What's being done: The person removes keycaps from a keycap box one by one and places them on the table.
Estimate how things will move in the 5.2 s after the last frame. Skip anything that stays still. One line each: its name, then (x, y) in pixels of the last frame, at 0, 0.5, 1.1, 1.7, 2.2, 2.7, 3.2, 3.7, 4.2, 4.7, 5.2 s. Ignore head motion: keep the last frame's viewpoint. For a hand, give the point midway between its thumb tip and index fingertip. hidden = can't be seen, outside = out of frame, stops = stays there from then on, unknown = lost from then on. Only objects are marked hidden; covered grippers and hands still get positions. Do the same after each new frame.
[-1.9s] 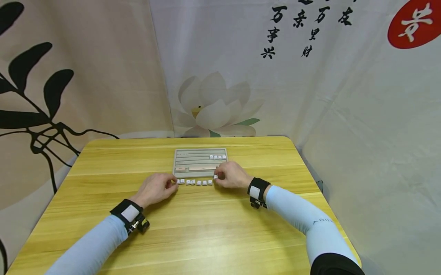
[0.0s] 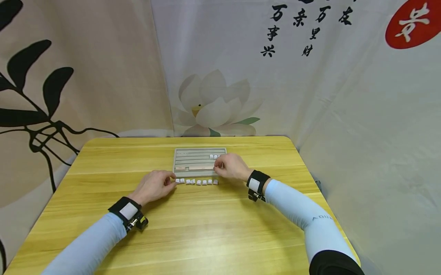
right hand: (213, 169) (211, 161) (210, 157) stops

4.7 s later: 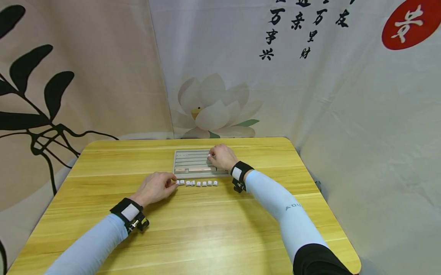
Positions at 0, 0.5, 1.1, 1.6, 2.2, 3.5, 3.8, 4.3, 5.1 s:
small white keycap: (209, 155) (209, 156) (209, 158) (210, 160) (211, 162) (218, 170) (219, 171) (220, 174) (222, 182)
right hand: (206, 157) (205, 158) (206, 159) (207, 161) (207, 164) (215, 172) (216, 173) (217, 176) (220, 185)

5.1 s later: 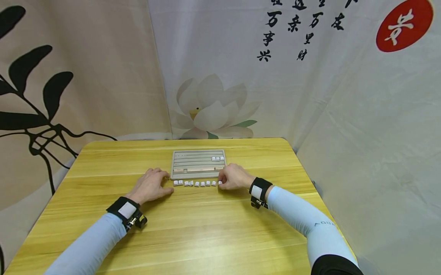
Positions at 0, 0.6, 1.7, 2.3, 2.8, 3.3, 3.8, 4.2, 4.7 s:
right hand: (218, 185) (217, 185) (216, 171) (215, 165) (212, 162) (212, 158) stops

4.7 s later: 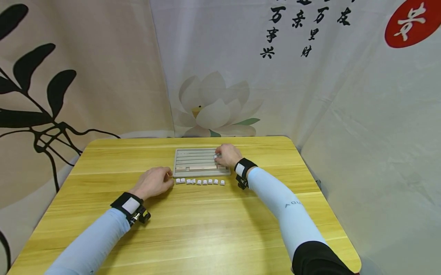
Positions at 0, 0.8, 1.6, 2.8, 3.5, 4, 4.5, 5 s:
small white keycap: (216, 157) (216, 156) (216, 156) (218, 160) (220, 165) (223, 172) (228, 180) (227, 182)
right hand: (213, 156) (212, 157) (212, 157) (215, 162) (216, 166) (220, 172) (226, 181) (225, 184)

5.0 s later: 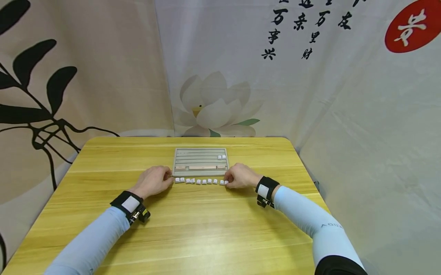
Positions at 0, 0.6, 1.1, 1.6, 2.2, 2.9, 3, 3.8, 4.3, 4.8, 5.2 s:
right hand: (223, 184) (222, 181) (221, 174) (221, 164) (219, 159) (217, 156) stops

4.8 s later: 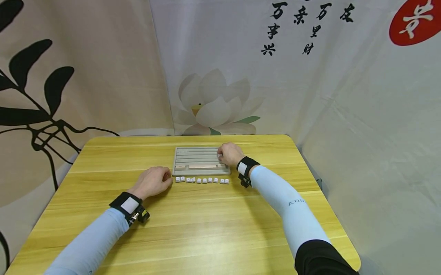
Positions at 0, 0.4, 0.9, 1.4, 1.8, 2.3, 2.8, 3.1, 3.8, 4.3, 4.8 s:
small white keycap: (220, 155) (218, 155) (219, 156) (220, 158) (220, 160) (222, 162) (225, 165) (227, 168) (232, 176) (231, 179) (231, 180)
right hand: (217, 157) (215, 156) (215, 157) (216, 158) (216, 160) (218, 163) (221, 167) (224, 169) (229, 178) stops

